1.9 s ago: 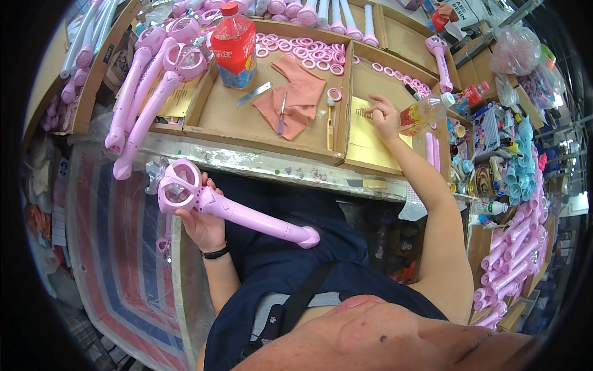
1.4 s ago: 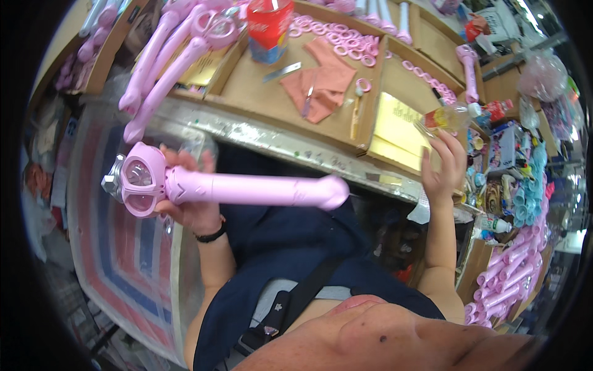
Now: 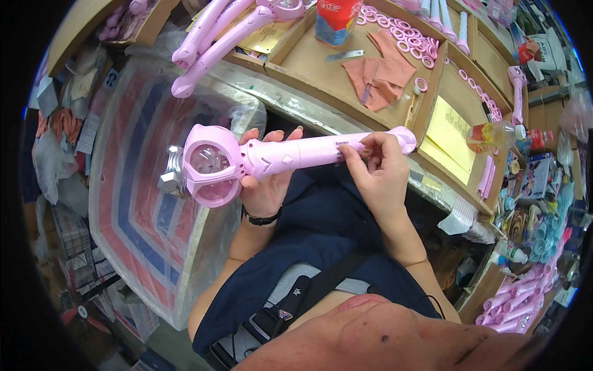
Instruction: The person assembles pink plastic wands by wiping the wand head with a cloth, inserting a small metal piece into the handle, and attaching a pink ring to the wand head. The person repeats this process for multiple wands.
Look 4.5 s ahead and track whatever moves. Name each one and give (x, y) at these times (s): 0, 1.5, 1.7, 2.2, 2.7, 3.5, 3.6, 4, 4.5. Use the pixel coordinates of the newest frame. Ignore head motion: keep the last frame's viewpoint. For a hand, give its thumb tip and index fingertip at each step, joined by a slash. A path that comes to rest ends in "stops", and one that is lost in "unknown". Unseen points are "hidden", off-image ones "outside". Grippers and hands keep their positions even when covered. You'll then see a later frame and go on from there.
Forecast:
pink wand with silver crown: (283, 156) (303, 96) (296, 111) (301, 121) (291, 123) (390, 71) (436, 51) (486, 38) (487, 51)
left hand: (242, 190)/(253, 128) (322, 131)/(338, 120) (320, 139)/(337, 119) (298, 115)/(322, 106) (253, 91)/(304, 73) (360, 77)/(348, 11) (374, 116)/(372, 60) (282, 202)/(284, 185) (180, 180)/(188, 177)
right hand: (344, 151)/(365, 137) (322, 192)/(326, 172) (334, 213)/(318, 198) (322, 213)/(317, 191) (322, 213)/(319, 188) (391, 177)/(370, 144) (431, 137)/(410, 114) (479, 54)/(481, 69) (486, 58)/(491, 71)

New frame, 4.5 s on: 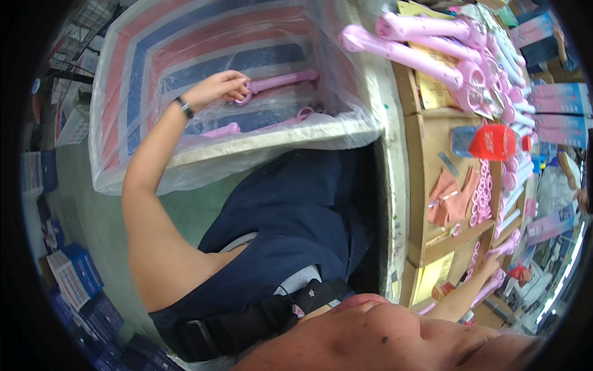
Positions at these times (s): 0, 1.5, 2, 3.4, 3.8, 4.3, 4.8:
pink wand with silver crown: (271, 83) (202, 78) (291, 47) (436, 209) (424, 252) (440, 222) (369, 152)
salmon-colored cloth: (451, 197) (451, 197) (449, 208) (383, 218) (439, 262) (362, 226) (368, 249)
small purple-handled metal tool: (438, 200) (471, 201) hidden hidden hidden hidden (475, 220)
left hand: (240, 82)/(246, 85) (190, 66)/(197, 67) (270, 159)/(279, 118) (364, 241)/(372, 232) (362, 243)/(371, 258) (379, 201)/(390, 211) (358, 115)/(395, 119)
right hand: (497, 249)/(489, 258) (458, 205)/(456, 210) (465, 190)/(460, 186) (423, 216)/(427, 206) (476, 278)/(488, 237) (379, 219)/(395, 209) (374, 237)/(389, 233)

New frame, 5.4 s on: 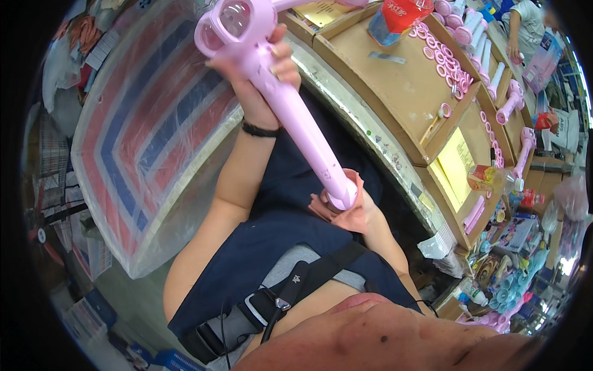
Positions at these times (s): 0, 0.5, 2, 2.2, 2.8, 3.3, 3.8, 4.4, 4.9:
pink wand with silver crown: (283, 100) (275, 88) (341, 168) (344, 156) (344, 164) (344, 156) (342, 153) (346, 157) (341, 156)
salmon-colored cloth: (347, 210) (402, 173) (390, 179) (382, 162) (378, 155) (354, 162) (355, 175) stops
left hand: (201, 73)/(283, 30) (225, 34)/(269, 30) (344, 184)/(373, 147) (356, 172)/(354, 123) (351, 173)/(354, 122) (345, 175)/(360, 140) (352, 171)/(356, 136) (351, 188)/(350, 144) (343, 181)/(360, 152)
right hand: (341, 175)/(326, 184) (421, 164)/(413, 156) (422, 154)/(406, 82) (406, 132)/(416, 90) (426, 117)/(427, 100) (384, 163)/(433, 125) (356, 153)/(410, 115) (361, 156)/(439, 120) (361, 156)/(422, 122)

